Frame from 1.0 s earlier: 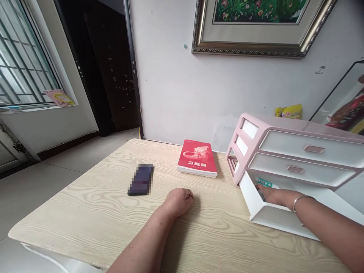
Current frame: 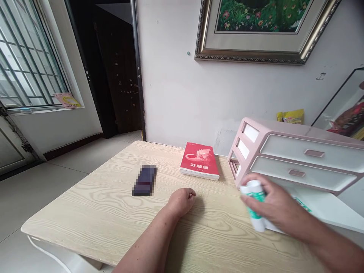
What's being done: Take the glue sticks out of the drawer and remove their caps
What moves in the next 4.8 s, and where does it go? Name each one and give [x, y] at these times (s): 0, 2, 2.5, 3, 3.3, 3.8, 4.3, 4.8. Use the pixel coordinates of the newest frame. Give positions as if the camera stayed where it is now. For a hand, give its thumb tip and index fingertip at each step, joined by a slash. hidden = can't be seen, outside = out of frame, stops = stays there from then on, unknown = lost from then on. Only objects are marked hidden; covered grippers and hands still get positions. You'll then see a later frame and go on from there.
green and white glue stick: hidden hidden hidden hidden hidden hidden [282, 175] [211, 201]
green and white glue stick: hidden hidden hidden hidden hidden hidden [295, 180] [218, 206]
left hand: [192, 197]/[195, 196] [199, 204]/[203, 195] [198, 202]/[200, 194] stops

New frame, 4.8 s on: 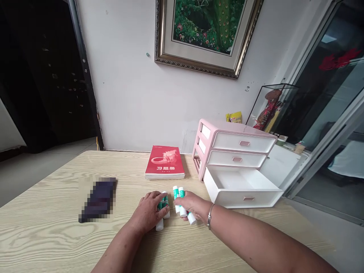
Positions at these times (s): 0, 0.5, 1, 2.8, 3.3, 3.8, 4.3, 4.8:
green and white glue stick: [183, 202] [175, 207] [178, 209] stops
green and white glue stick: [190, 213] [180, 215] [184, 210] stops
green and white glue stick: hidden hidden hidden hidden hidden hidden [211, 189] [169, 221]
left hand: [167, 206]/[168, 194] [160, 207]/[166, 192] [153, 208]/[161, 193] [156, 205]/[160, 195] [157, 204]/[161, 196] [157, 204]/[161, 196] [160, 198]/[161, 194] [161, 195]/[164, 196]
right hand: [174, 204]/[175, 203] [173, 204]/[176, 194] [179, 205]/[180, 196] unknown

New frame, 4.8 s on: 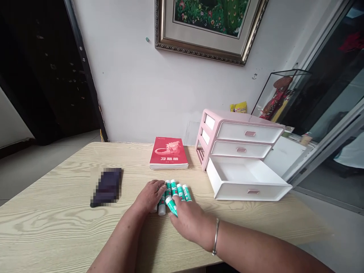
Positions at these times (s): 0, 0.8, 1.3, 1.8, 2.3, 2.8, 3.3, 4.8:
white plastic drawer with pink handle: [247, 180] [247, 180] [241, 175] [233, 166] stops
green and white glue stick: hidden hidden hidden hidden [154, 198] [153, 201] [151, 193] [184, 189]
green and white glue stick: [173, 208] [180, 217] stops
left hand: [165, 184]/[168, 185] [165, 187]/[166, 186] [164, 188]/[165, 186] [164, 187]/[166, 185] [151, 180]/[153, 179] [158, 188]/[151, 195] [154, 182]/[149, 187] [190, 191]/[186, 197]
right hand: [170, 215]/[173, 202] [224, 205]/[223, 202] [235, 186]/[237, 184] [226, 174]/[226, 169] [202, 175]/[200, 168] [192, 178]/[188, 174] [190, 179]/[186, 176] [188, 179]/[184, 180]

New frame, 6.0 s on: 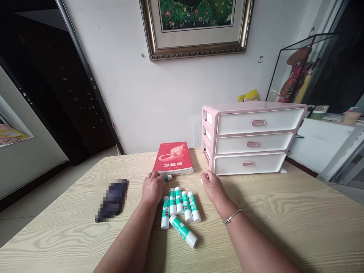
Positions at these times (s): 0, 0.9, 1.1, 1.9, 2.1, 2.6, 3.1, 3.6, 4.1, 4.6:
green and white glue stick: [166, 212] [166, 212] [166, 213] [170, 187] [180, 190] [184, 200] [174, 205] [165, 184] stops
green and white glue stick: [172, 202] [172, 202] [172, 202] [172, 202] [172, 202] [172, 202] [172, 202] [172, 202] [172, 202] [181, 198]
white glue stick cap: [202, 181] [213, 187] [213, 187] [216, 191] stops
white glue stick cap: hidden hidden hidden hidden hidden hidden [204, 184] [214, 186] [221, 187] [223, 197]
left hand: [164, 181]/[165, 177] [169, 198]/[162, 204] [168, 201]/[163, 204] [164, 182]/[164, 182] [177, 188]/[177, 187] [193, 202]/[190, 209] [176, 192]/[179, 206] [165, 188]/[168, 180] [172, 194]/[184, 184] [174, 204]/[184, 199]
right hand: [203, 173]/[200, 176] [218, 191]/[213, 189] [210, 185]/[210, 183] [187, 180]/[183, 186] [190, 178]/[185, 184] [192, 188]/[186, 189] [209, 177]/[204, 179] [221, 174]/[219, 175] [224, 191]/[218, 187] [219, 180]/[215, 178]

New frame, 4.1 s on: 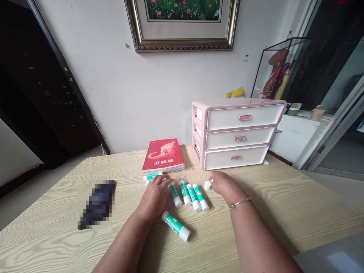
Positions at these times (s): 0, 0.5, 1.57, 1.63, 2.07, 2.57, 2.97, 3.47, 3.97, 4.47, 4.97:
green and white glue stick: [175, 195] [173, 197] [176, 205] [176, 205] [160, 196] [161, 186] [160, 182] stops
green and white glue stick: [185, 193] [185, 193] [185, 193] [185, 193] [185, 193] [185, 193] [185, 193] [185, 193] [182, 193] [176, 191] [176, 194]
white glue stick cap: [212, 180] [214, 190] stops
white glue stick cap: hidden hidden hidden hidden [219, 168] hidden hidden hidden [216, 184] stops
left hand: [164, 192]/[175, 181] [167, 201]/[176, 196] [183, 199]/[183, 210] [182, 199]/[184, 209] [165, 188]/[173, 196] [163, 187]/[163, 181] [160, 183]/[156, 179] [164, 187]/[165, 186] [168, 193]/[171, 193] [175, 197]/[178, 182] [180, 198]/[180, 191]
right hand: [214, 184]/[209, 181] [210, 175]/[206, 172] [185, 186]/[177, 188] [184, 187]/[176, 189] [215, 165]/[209, 166] [215, 161]/[210, 162] [213, 175]/[212, 173] [204, 177]/[203, 178] [182, 200]/[178, 187] [181, 195]/[173, 180] [181, 179]/[180, 187]

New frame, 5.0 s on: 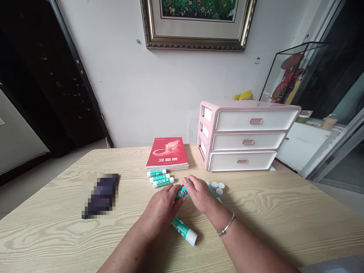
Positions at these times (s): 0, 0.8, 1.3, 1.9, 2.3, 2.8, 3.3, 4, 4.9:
green and white glue stick: [181, 193] [162, 183] [164, 186] stops
green and white glue stick: [184, 230] [184, 230] [184, 230] [184, 230] [184, 229] [177, 194] [181, 200] [181, 207] [167, 191]
white glue stick cap: hidden hidden [228, 168] [224, 175] [221, 181] stops
white glue stick cap: hidden hidden hidden hidden [191, 238] [184, 190] hidden hidden [227, 169]
left hand: [183, 198]/[183, 190] [165, 185]/[165, 179] [161, 188]/[161, 181] [166, 191]/[166, 187] [184, 243]/[186, 230] [178, 198]/[178, 194] [189, 199]/[187, 207] [186, 197]/[189, 210] [169, 192]/[169, 187]
right hand: [186, 178]/[184, 186] [218, 160]/[216, 160] [224, 168]/[223, 167] [218, 176]/[216, 176] [196, 177]/[193, 179] [186, 179]/[186, 190] [189, 186]/[182, 187] [191, 186]/[185, 189] [227, 173]/[225, 171]

